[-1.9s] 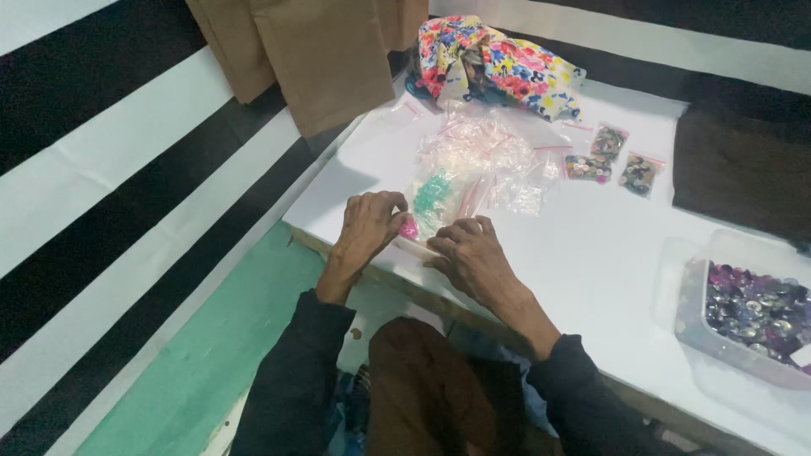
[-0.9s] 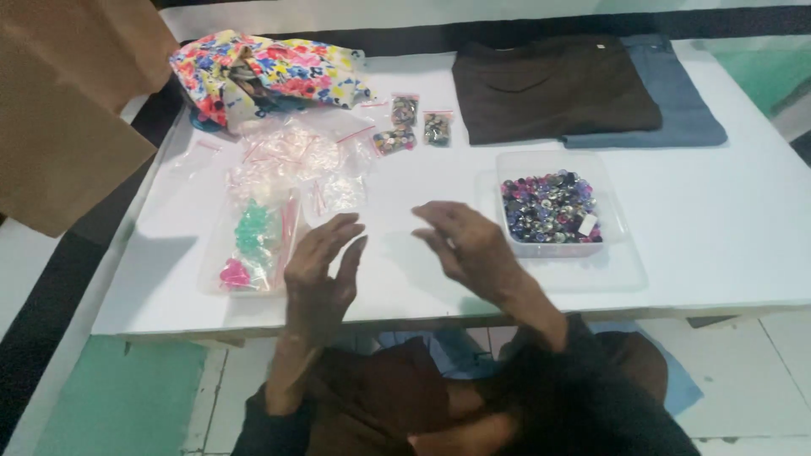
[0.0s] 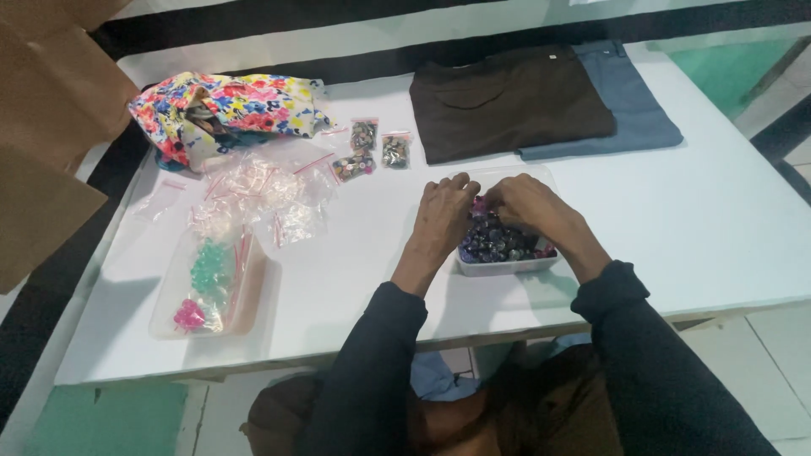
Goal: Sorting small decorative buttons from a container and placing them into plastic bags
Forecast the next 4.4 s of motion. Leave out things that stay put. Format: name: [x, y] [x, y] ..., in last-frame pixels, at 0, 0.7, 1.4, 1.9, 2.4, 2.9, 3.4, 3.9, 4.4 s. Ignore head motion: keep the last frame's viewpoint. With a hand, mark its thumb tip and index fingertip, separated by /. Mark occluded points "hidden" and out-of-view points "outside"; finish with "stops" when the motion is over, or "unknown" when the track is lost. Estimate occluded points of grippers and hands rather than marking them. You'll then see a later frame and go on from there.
right hand: [498, 204]/[486, 210] [492, 206]/[491, 207] [480, 207]/[474, 200] [487, 204]/[476, 204] [488, 214]/[485, 206] [480, 197]/[472, 202] [487, 203]/[481, 196] [490, 202]/[483, 202] [496, 223]/[493, 219]

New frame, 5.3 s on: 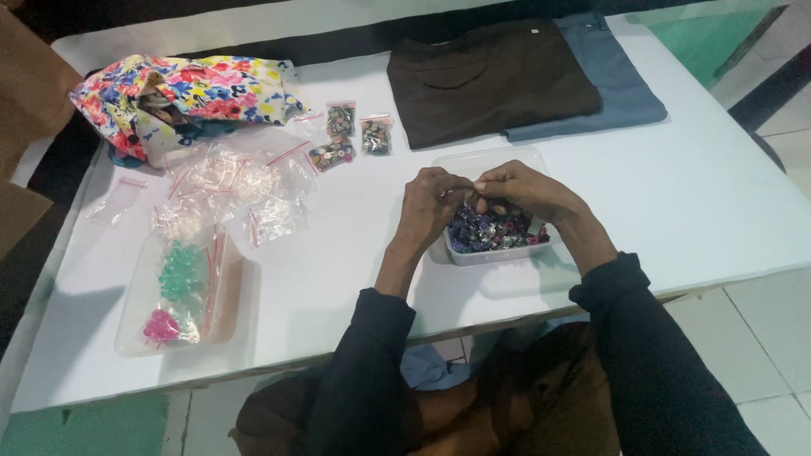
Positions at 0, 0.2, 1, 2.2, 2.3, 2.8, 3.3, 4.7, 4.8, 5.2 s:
small bunch of pink buttons: hidden hidden hidden hidden hidden [402, 189] [351, 248] [362, 251] stops
left hand: [469, 194]/[475, 184] [467, 192]/[474, 182] [451, 193]/[458, 183] [458, 196]/[461, 194] [460, 196]/[460, 193] [402, 192]/[399, 185] [346, 248]/[349, 239] [431, 220]/[435, 205] [448, 205]/[456, 193] [448, 208]/[462, 194]
right hand: [477, 190]/[475, 207] [477, 186]/[472, 203] [467, 188]/[470, 187] [468, 178]/[469, 187] [467, 175]/[475, 184] [432, 173]/[439, 173] [352, 247]/[361, 242] [468, 196]/[461, 189] stops

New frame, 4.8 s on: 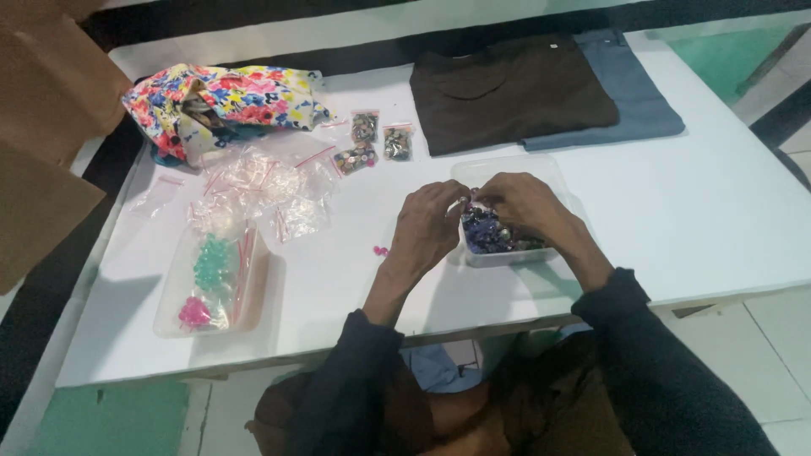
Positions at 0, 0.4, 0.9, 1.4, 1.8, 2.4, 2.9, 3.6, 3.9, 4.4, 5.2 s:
left hand: [464, 207]/[472, 196] [464, 211]/[478, 197] [463, 215]/[474, 209] [481, 207]/[486, 195] [482, 198]/[481, 198] [473, 202]/[477, 191] [482, 205]/[489, 191] [473, 198]/[478, 197] [472, 198]/[481, 194] [451, 203]/[457, 188] [375, 269]/[370, 254]
right hand: [487, 201]/[480, 197] [484, 203]/[480, 199] [483, 209]/[485, 209] [492, 201]/[480, 202] [494, 202]/[488, 203] [491, 195]/[485, 195] [490, 196]/[485, 200] [492, 215]/[490, 214] [485, 190]/[477, 188] [453, 195]/[448, 185] [383, 271]/[384, 248]

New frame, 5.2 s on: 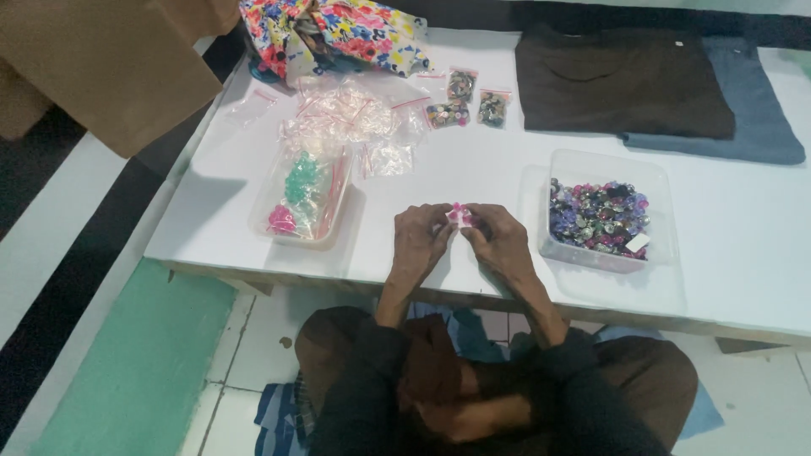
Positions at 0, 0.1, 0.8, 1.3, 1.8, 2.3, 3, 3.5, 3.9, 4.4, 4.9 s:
left hand: [455, 225]/[454, 209] [454, 225]/[451, 209] [456, 227]/[453, 204] [552, 194]/[564, 180] [554, 192]/[572, 186] [554, 198]/[571, 196] [554, 199]/[571, 196] [558, 195]/[576, 182] [569, 186]/[576, 185] [586, 186]/[588, 172] [564, 183]/[576, 173]
right hand: [462, 228]/[468, 207] [461, 230]/[471, 205] [461, 225]/[480, 195] [581, 192]/[565, 188] [564, 193]/[561, 188] [571, 184]/[569, 174] [560, 200]/[559, 197] [583, 177]/[577, 181] [591, 167]/[579, 182] [588, 184]/[577, 170] [586, 177]/[582, 172]

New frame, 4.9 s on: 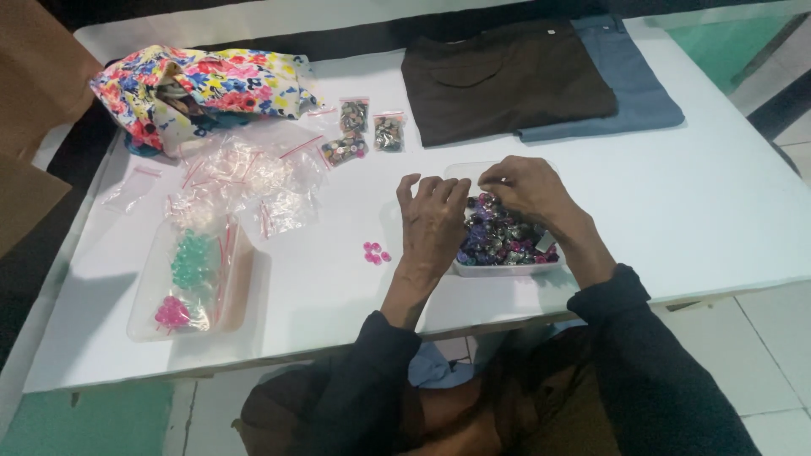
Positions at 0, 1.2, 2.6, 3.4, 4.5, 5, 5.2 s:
left hand: [462, 197]/[469, 186] [417, 237]/[409, 228] [369, 272]/[357, 238] [369, 271]/[363, 242] [367, 265]/[367, 244] [345, 261]/[341, 238] [308, 239]/[294, 222]
right hand: [483, 186]/[480, 181] [416, 240]/[414, 229] [371, 257]/[384, 239] [375, 251]/[385, 237] [376, 268]/[376, 243] [369, 264]/[376, 232] [338, 267]/[328, 256]

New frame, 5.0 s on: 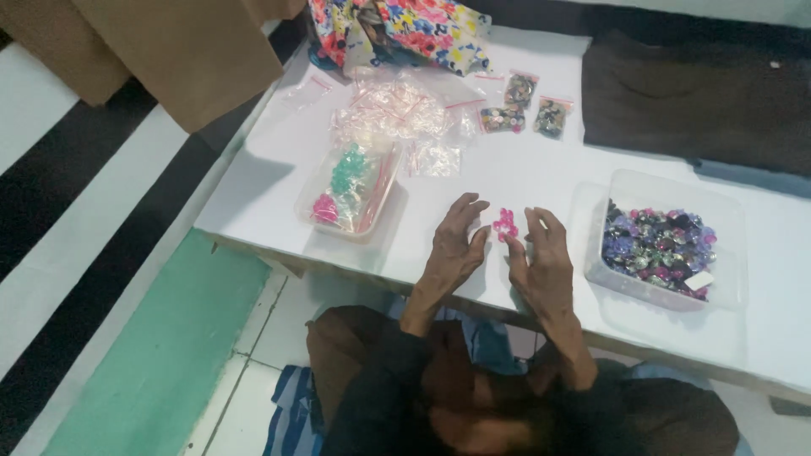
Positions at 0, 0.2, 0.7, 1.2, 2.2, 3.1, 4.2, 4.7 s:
small clear zip bag with red seal: hidden hidden [432, 167] [443, 175] [438, 199] [514, 219] [502, 223] [463, 222]
left hand: [484, 225]/[489, 203] [449, 193]/[442, 174] [420, 180]/[418, 160] [431, 185]/[434, 166] [445, 188]/[440, 190] [521, 222]/[509, 230] [487, 233]/[494, 228] [453, 217]/[464, 211]
right hand: [508, 236]/[527, 209] [474, 228]/[471, 215] [439, 197]/[432, 183] [454, 172]/[456, 172] [449, 209]/[455, 193] [528, 229]/[538, 198] [518, 239]/[507, 233] [519, 242]/[518, 221]

